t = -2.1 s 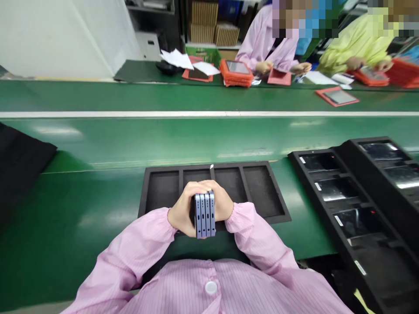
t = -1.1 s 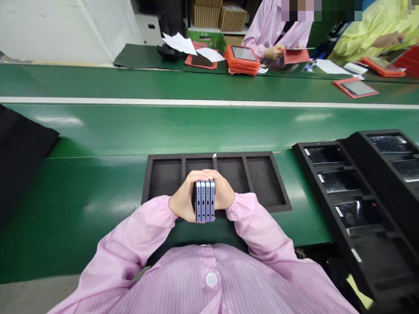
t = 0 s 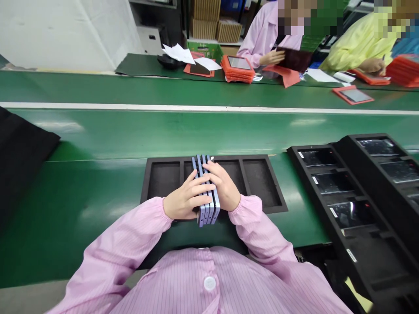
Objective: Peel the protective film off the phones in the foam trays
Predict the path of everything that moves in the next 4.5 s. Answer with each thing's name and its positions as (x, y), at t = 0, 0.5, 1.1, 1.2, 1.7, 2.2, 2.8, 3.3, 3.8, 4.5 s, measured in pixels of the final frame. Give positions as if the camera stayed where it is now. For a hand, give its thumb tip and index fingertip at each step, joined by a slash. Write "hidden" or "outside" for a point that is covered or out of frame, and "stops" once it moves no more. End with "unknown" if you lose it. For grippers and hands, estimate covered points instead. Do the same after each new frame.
light blue smartphone: (197, 191) (195, 199) (198, 198) (194, 196) (193, 185) (193, 187) (193, 187) (195, 188) (192, 189) (191, 190)
light blue smartphone: (202, 190) (199, 198) (202, 197) (199, 195) (196, 185) (198, 187) (198, 186) (201, 187) (197, 188) (197, 190)
pair of light blue smartphones: (210, 189) (206, 197) (208, 196) (205, 195) (203, 185) (204, 186) stops
left hand: (208, 212)/(212, 203) (197, 256)/(207, 214) (196, 165)/(202, 164) (195, 163)/(202, 167) (193, 154)/(196, 153) (192, 156)/(191, 147) (191, 158)/(188, 148) (194, 160)/(193, 149) (194, 180)/(200, 159) (196, 188)/(201, 159)
right hand: (204, 190)/(201, 176) (208, 205)/(197, 185) (207, 169)/(203, 164) (206, 167)/(200, 162) (208, 161)/(202, 156) (208, 161)/(204, 155) (202, 166)/(200, 159) (204, 165)/(201, 159) (207, 169)/(202, 156) (208, 184)/(202, 156)

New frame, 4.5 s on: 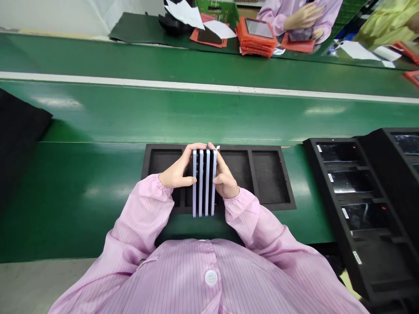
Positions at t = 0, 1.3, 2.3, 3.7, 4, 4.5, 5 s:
left hand: (200, 182)/(207, 149) (200, 183)/(207, 150) (205, 184)/(205, 151) (202, 170)/(208, 151) (206, 171)/(211, 152) (203, 171)/(207, 152) (199, 178)/(207, 152)
right hand: (213, 177)/(208, 144) (209, 178)/(208, 144) (205, 179)/(209, 144) (209, 169)/(210, 147) (211, 168)/(212, 150) (215, 167)/(210, 148) (212, 173)/(209, 145)

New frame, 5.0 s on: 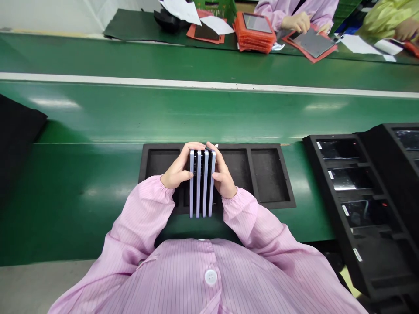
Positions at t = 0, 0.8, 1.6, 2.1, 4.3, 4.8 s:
left hand: (196, 178)/(204, 151) (199, 176)/(205, 149) (198, 174)/(207, 150) (200, 176)/(206, 150) (211, 223)/(206, 164) (212, 220)/(207, 164)

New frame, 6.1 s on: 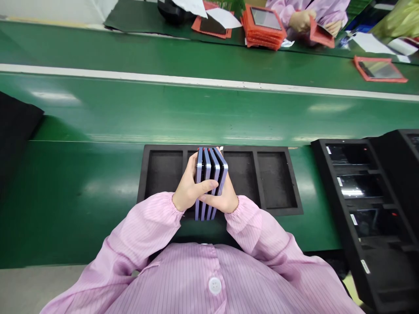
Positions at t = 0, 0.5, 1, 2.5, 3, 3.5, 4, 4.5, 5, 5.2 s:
light blue smartphone: (198, 181) (199, 183) (200, 185) hidden hidden (199, 183) (194, 203) (197, 206) (196, 193) (200, 217)
light blue smartphone: (206, 181) (207, 183) (209, 185) hidden hidden (207, 184) (203, 204) (205, 206) (204, 194) (208, 216)
pair of light blue smartphones: (219, 181) (221, 182) (222, 185) hidden hidden (220, 184) (216, 204) (217, 207) (217, 194) (220, 216)
left hand: (218, 180)/(209, 153) (220, 186)/(209, 155) (218, 195)/(208, 157) unknown
right hand: (197, 201)/(216, 148) (198, 205)/(210, 155) unknown

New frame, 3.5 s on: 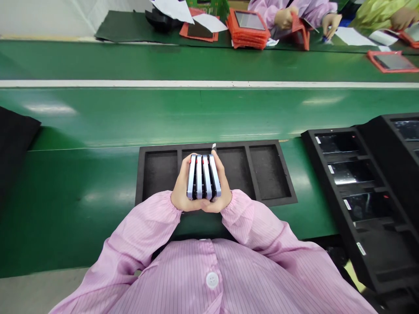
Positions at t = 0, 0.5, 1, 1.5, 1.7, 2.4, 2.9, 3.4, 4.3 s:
light blue smartphone: (191, 177) (188, 196) (190, 197) (189, 186) (194, 208) (190, 194) (190, 194) (184, 195) (189, 192)
light blue smartphone: (199, 177) (196, 195) (199, 197) (198, 186) (203, 207) (195, 192) (195, 193) (189, 194) (195, 191)
pair of light blue smartphones: (211, 176) (208, 195) (209, 197) (209, 186) (213, 205) (200, 190) (200, 191) (194, 193) (199, 191)
left hand: (209, 204)/(200, 156) (209, 233)/(201, 171) (206, 219)/(200, 169) (207, 212)/(199, 160) (207, 221)/(204, 188) (201, 210)/(205, 216) (207, 240)/(186, 190) (206, 234)/(185, 185) (209, 235)/(184, 182)
right hand: (190, 208)/(210, 150) (196, 232)/(197, 166) (192, 209)/(197, 171) (191, 208)/(198, 162) (195, 219)/(198, 186) (199, 216)/(195, 198) (196, 235)/(206, 185) (193, 236)/(198, 184) (195, 234)/(199, 183)

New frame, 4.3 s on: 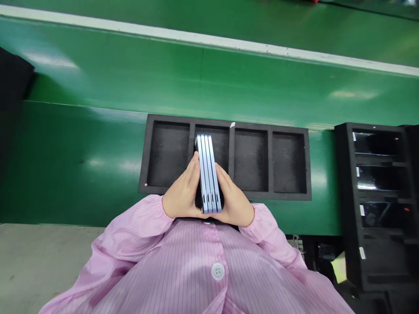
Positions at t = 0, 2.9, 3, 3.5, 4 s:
light blue smartphone: (201, 174) (205, 171) (188, 163) (176, 159) (165, 154)
light blue smartphone: (206, 174) hidden (208, 161) (199, 160) (205, 162)
pair of light blue smartphones: (213, 174) hidden (227, 163) (224, 159) (261, 165)
left hand: (216, 219)/(199, 161) (205, 209)/(218, 217) (190, 197)/(197, 205) (173, 180)/(184, 186) (154, 176)/(172, 185)

